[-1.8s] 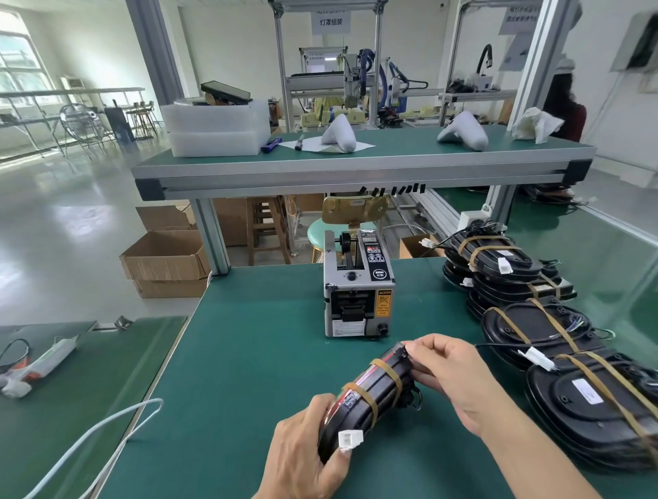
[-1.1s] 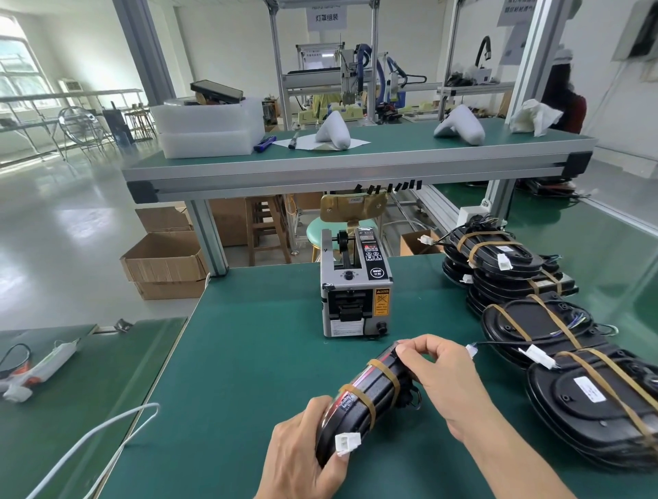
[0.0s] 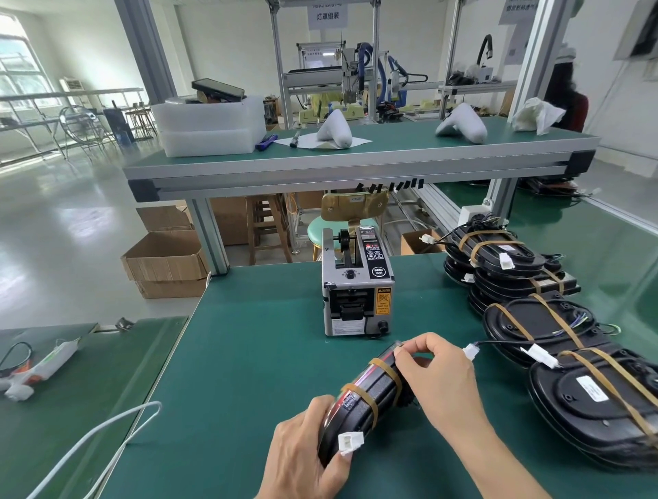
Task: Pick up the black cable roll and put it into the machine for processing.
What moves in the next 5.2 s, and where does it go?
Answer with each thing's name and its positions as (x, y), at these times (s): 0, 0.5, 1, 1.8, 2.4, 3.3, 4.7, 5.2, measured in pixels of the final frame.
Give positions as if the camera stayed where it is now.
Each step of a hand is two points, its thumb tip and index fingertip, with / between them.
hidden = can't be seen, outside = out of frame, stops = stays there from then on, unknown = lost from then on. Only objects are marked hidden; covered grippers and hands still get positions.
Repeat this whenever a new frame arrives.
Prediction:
black oval unit with cable and rubber bands: (366, 400) (366, 400) (366, 400) (365, 398) (373, 384) (359, 391) (332, 393) (341, 397)
left hand: (353, 438)/(344, 414) (353, 435)/(344, 413) (353, 437)/(343, 417) (352, 433)/(343, 416) (340, 440)/(353, 382) (345, 427)/(335, 393) (327, 431)/(315, 399) (331, 436)/(319, 401)
right hand: (401, 349)/(403, 359) (399, 347)/(405, 348) (408, 342)/(400, 352) (391, 347)/(380, 356) (378, 333)/(382, 331) (377, 297)/(370, 305) (354, 302)/(358, 306) (361, 319)/(359, 320)

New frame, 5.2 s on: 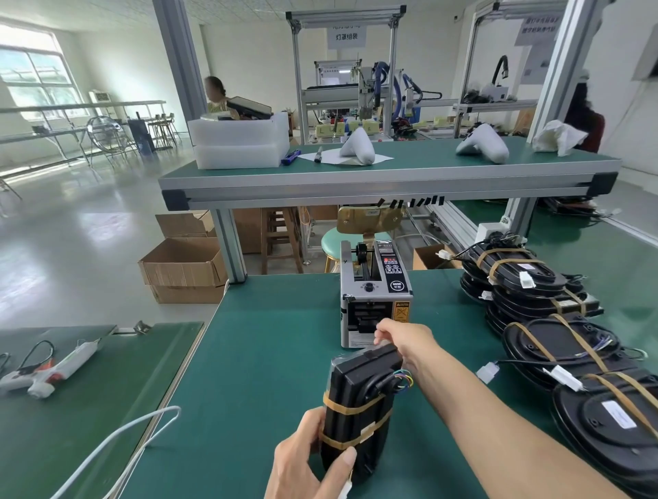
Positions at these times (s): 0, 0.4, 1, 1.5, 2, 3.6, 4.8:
small piece of black tape: hidden (389, 341) (380, 359) (380, 358) hidden hidden hidden
right hand: (379, 332)/(376, 333) (394, 339)/(397, 347) (381, 362)/(385, 370) (381, 363)/(387, 370) (380, 361)/(387, 371) (394, 346)/(394, 335) unknown

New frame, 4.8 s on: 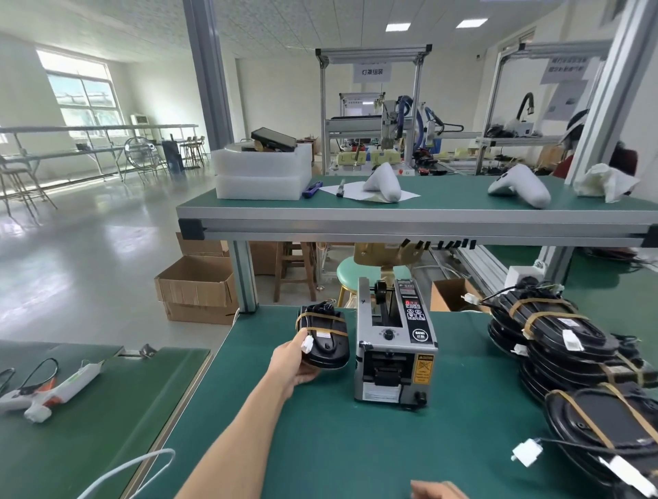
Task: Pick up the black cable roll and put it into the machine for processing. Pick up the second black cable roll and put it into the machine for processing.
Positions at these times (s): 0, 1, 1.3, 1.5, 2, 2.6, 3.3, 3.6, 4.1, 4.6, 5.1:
black oval unit with cable and rubber bands: (557, 327) (557, 327) (557, 327) (557, 327) (557, 327) (557, 327) (557, 326) (568, 319) (446, 427) (367, 457) (405, 484)

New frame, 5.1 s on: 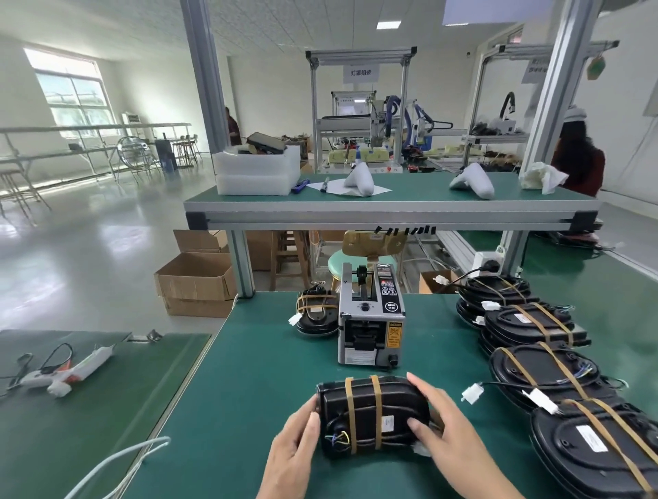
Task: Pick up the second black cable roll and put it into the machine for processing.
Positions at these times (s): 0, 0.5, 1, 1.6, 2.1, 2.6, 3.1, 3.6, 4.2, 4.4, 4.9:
black oval unit with cable and rubber bands: (372, 414) (372, 421) (369, 423) (364, 425) (362, 426) (363, 426) (359, 430) stops
small piece of black tape: hidden hidden hidden hidden hidden hidden (343, 388) (343, 421) stops
left hand: (315, 413)/(320, 392) (327, 420)/(337, 398) (335, 425)/(343, 402) (339, 434)/(347, 405) (337, 433)/(345, 412) (340, 429)/(334, 426) stops
right hand: (410, 421)/(405, 378) (410, 432)/(407, 389) (391, 355)/(385, 360) (371, 346)/(374, 336) (371, 338)/(377, 337) (370, 331)/(375, 338) (350, 386)/(349, 389) (351, 419)/(353, 431) (347, 411)/(351, 423) stops

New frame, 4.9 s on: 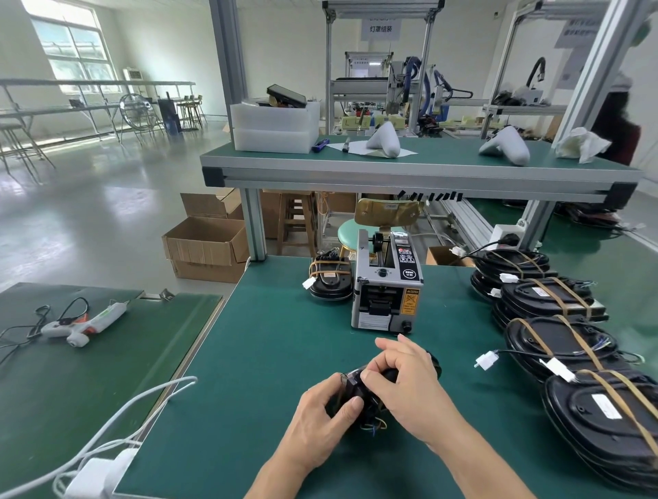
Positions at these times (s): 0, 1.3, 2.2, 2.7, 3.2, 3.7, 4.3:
right hand: (366, 370)/(368, 382) (366, 373)/(371, 381) (394, 310)/(387, 312) (387, 309)/(388, 301) (381, 302)/(389, 305) (386, 302)/(389, 302) (389, 306)/(389, 304)

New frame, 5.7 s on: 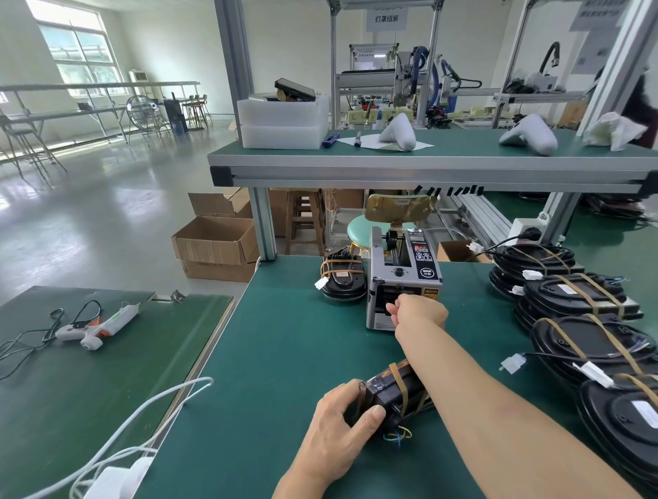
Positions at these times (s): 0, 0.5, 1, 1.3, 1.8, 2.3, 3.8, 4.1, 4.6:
black oval unit with cable and rubber bands: (399, 393) (399, 393) (396, 391) (396, 390) (397, 391) (408, 398) (413, 391) stops
right hand: (401, 299)/(404, 301) (400, 297)/(404, 302) (400, 298)/(407, 304) (398, 296)/(406, 302) (399, 295)/(408, 303) (391, 315)/(390, 315) (455, 357)/(454, 353) (461, 355)/(460, 345) (454, 360)/(448, 348)

